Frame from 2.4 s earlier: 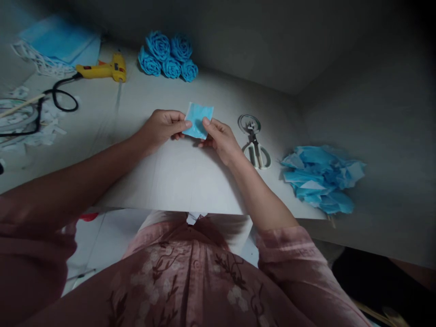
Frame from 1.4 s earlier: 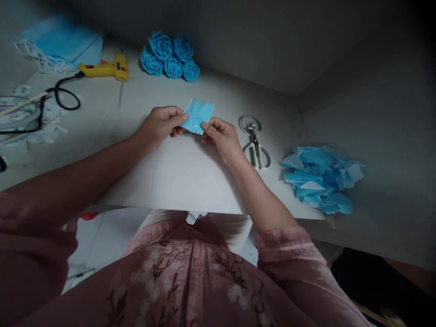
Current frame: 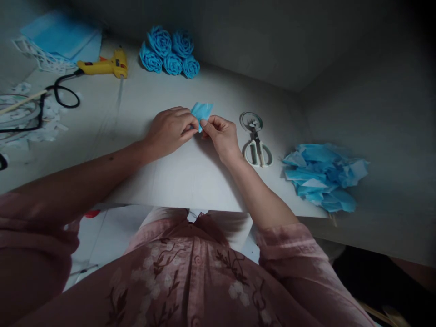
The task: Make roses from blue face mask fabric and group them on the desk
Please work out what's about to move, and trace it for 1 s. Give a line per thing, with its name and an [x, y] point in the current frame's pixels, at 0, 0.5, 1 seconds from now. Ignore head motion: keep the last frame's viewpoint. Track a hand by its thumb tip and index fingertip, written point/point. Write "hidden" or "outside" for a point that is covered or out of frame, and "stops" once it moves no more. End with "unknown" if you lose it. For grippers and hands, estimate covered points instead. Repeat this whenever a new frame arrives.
right hand: [194, 114]/[202, 129] [204, 108]/[212, 126] [196, 112]/[203, 129]

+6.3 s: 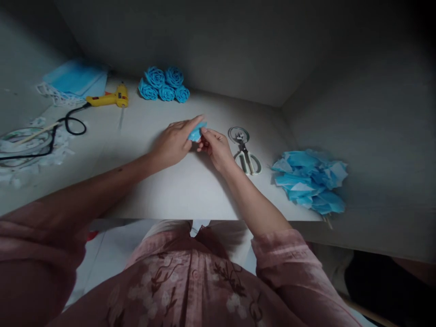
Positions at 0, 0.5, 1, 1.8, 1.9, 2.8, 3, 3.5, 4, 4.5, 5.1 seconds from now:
small blue and white mask fabric piece: [197, 133] [193, 137] [195, 140] [191, 132] [192, 132] [184, 130] [184, 130] [191, 138] [198, 142] [193, 144] [186, 129]
left hand: [192, 142]/[202, 118] [191, 139]/[193, 117] [192, 129]/[193, 131] [180, 112]/[189, 120] [181, 113]/[192, 125] [187, 131]/[190, 130] [187, 131]/[190, 130] [193, 134]/[194, 140] [199, 151]/[195, 158] [196, 145]/[192, 147] [189, 132]/[191, 133]
right hand: [199, 122]/[199, 137] [204, 122]/[198, 131] [198, 127]/[201, 134] [194, 130]/[199, 126] [195, 130]/[201, 125] [200, 127]/[203, 119] [197, 131]/[197, 125] [201, 129]/[198, 116] [200, 127]/[201, 116] [197, 132]/[194, 120] [193, 136]/[194, 133]

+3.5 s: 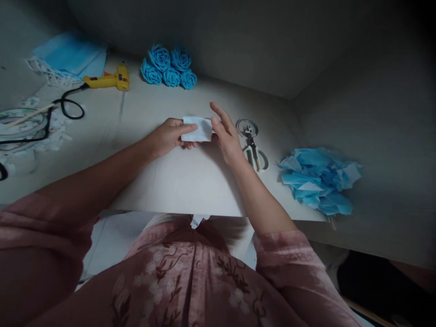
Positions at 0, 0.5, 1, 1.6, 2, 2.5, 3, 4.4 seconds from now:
small blue and white mask fabric piece: [198, 129] [205, 133] [199, 135] [193, 118] [193, 120] [195, 121] [198, 121] [198, 118]
left hand: [200, 125]/[199, 131] [205, 144]/[200, 151] [202, 137]/[197, 139] [195, 121]/[197, 123] [197, 124]/[197, 125] [196, 129]/[196, 129] [198, 131]/[200, 114] [186, 104]/[194, 111]
right hand: [210, 118]/[206, 104] [208, 116]/[209, 105] [204, 122]/[201, 109] [200, 127]/[201, 123] [201, 123]/[203, 127] [202, 122]/[204, 123] [203, 122]/[206, 113] [201, 125]/[206, 106]

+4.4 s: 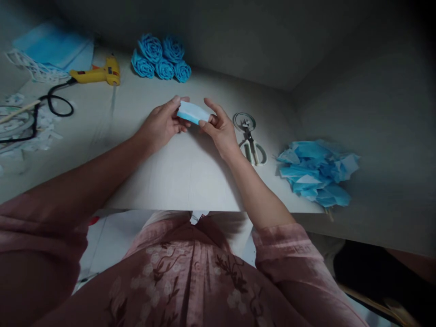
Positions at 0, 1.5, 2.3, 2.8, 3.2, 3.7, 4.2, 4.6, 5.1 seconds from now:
small blue and white mask fabric piece: [193, 113] [197, 144] [196, 127] [188, 117] [189, 117] [195, 128] [200, 135] stops
left hand: [180, 98]/[189, 105] [198, 138]/[188, 144] [200, 128]/[188, 136] [193, 114]/[187, 119] [194, 118]/[188, 123] [195, 126]/[189, 134] [198, 137]/[191, 146] [198, 141]/[193, 149] [199, 132]/[188, 152]
right hand: [197, 120]/[201, 100] [189, 130]/[188, 118] [206, 111]/[200, 99] [187, 135]/[185, 113] [192, 132]/[187, 131] [196, 120]/[197, 100] [197, 120]/[197, 113] [201, 117]/[202, 113] [198, 118]/[198, 114]

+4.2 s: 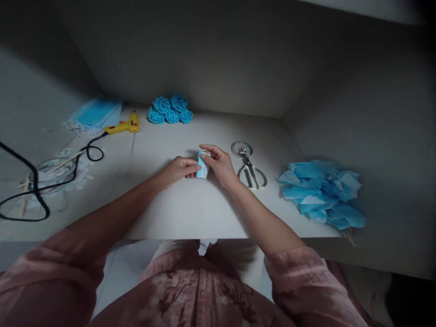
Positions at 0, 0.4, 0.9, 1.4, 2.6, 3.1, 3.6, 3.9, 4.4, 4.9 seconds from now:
small blue and white mask fabric piece: [203, 165] [205, 165] [203, 165] [196, 169] [196, 169] [195, 168] [198, 166] stops
blue fabric rose on a stick: [162, 105] [162, 105] [162, 105] [162, 105] [162, 105] [162, 105] [162, 105] [162, 105] [163, 105] [129, 72]
left hand: [202, 167]/[196, 175] [201, 171]/[197, 178] [201, 163]/[193, 180] [206, 166]/[189, 182] [194, 158]/[191, 173] [192, 151]/[193, 167] unknown
right hand: [199, 155]/[199, 148] [202, 152]/[203, 147] [200, 152]/[200, 148] [193, 157]/[191, 151] [201, 157]/[193, 155] [200, 155]/[191, 154] [204, 152]/[200, 145] [206, 152]/[202, 146] [205, 154]/[200, 149] [207, 153]/[205, 144]

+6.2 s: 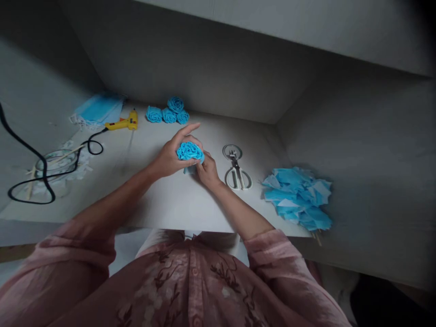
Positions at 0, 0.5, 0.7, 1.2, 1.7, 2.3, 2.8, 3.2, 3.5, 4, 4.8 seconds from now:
blue fabric rose on a stick: [190, 152] [190, 151] [191, 155] [193, 153] [189, 159] [196, 168] [197, 166] [185, 155] [174, 145] [167, 138] [167, 138]
blue fabric rose on a stick: [175, 104] [175, 104] [175, 104] [175, 104] [175, 104] [175, 104] [175, 104] [175, 104] [175, 104] [176, 105] [176, 91]
left hand: [204, 163]/[198, 123] [204, 169]/[188, 116] [203, 165]/[195, 122] [195, 175]/[187, 117] [188, 169]/[191, 146] [160, 116]/[154, 101] [161, 123]/[159, 111] [171, 124]/[162, 105] [162, 133]/[159, 123] [159, 130]/[160, 128] [159, 131]/[156, 119]

